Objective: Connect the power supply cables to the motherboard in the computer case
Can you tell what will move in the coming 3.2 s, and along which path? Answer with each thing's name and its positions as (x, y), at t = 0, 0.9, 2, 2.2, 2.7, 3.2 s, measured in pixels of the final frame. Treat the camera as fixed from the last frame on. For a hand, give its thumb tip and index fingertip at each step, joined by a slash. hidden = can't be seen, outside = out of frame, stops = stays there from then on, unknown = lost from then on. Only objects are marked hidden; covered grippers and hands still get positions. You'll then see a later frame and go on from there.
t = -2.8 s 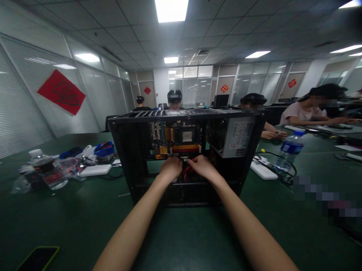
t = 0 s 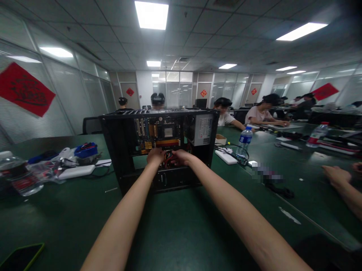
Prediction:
right hand: (171, 151)/(169, 156) (171, 152)/(169, 155) (169, 152)/(170, 155) (174, 153)/(173, 155) (175, 153)/(175, 156) (177, 156)/(175, 156)

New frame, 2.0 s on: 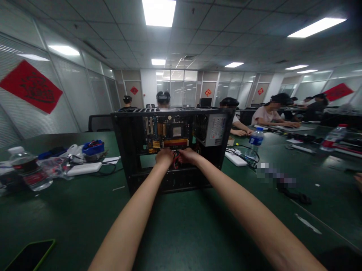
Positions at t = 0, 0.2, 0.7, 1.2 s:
right hand: (176, 151)/(177, 155) (181, 153)/(181, 154) (183, 153)/(183, 155) (185, 155)/(182, 156)

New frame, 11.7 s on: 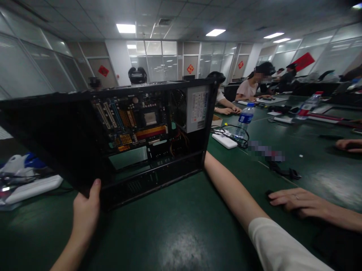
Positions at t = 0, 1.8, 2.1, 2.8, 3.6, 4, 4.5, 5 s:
multicolored power cable bundle with black connector: (179, 140) (179, 140) (179, 140) (179, 140) (175, 142) (158, 150) (148, 158) (140, 159)

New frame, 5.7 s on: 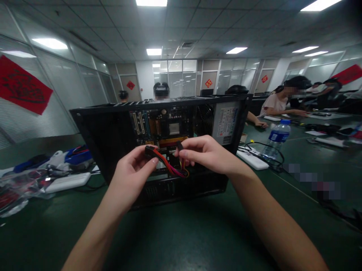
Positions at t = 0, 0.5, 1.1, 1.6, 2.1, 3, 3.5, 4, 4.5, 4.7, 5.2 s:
multicolored power cable bundle with black connector: (169, 166) (177, 161) (167, 166) (156, 166) (157, 165) (153, 165) (186, 151) (187, 148) (181, 151) (183, 152) (177, 153)
left hand: (163, 159)/(159, 150) (166, 161)/(166, 151) (155, 162)/(150, 166) (142, 160)/(134, 151) (144, 162)/(136, 152) (146, 166)/(146, 147) (175, 171)/(155, 134) (178, 141)/(184, 139) (168, 139)/(174, 136) (174, 144)/(174, 137) (171, 145)/(165, 139)
right hand: (178, 155)/(179, 161) (183, 147)/(176, 157) (167, 158)/(162, 162) (167, 147)/(166, 153) (161, 151)/(158, 160) (157, 159)/(145, 162) (181, 147)/(173, 155) (183, 135)/(177, 159) (178, 137)/(177, 141) (178, 137)/(177, 141) (174, 143)/(173, 144)

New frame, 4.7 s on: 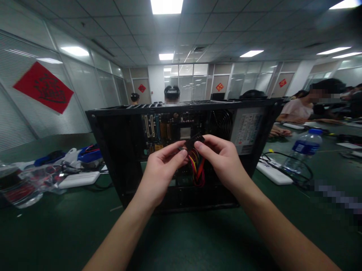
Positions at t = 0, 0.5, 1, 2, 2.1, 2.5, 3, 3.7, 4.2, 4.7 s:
multicolored power cable bundle with black connector: (196, 160) (189, 160) (190, 160) (186, 172) (186, 169) (184, 168) (185, 167) stops
left hand: (188, 151)/(187, 142) (184, 152)/(177, 144) (182, 153)/(179, 143) (181, 167)/(180, 177) (182, 165)/(180, 173) (180, 161)/(177, 166) stops
right hand: (193, 143)/(191, 148) (187, 150)/(186, 150) (187, 147)/(185, 149) (187, 160)/(186, 159) stops

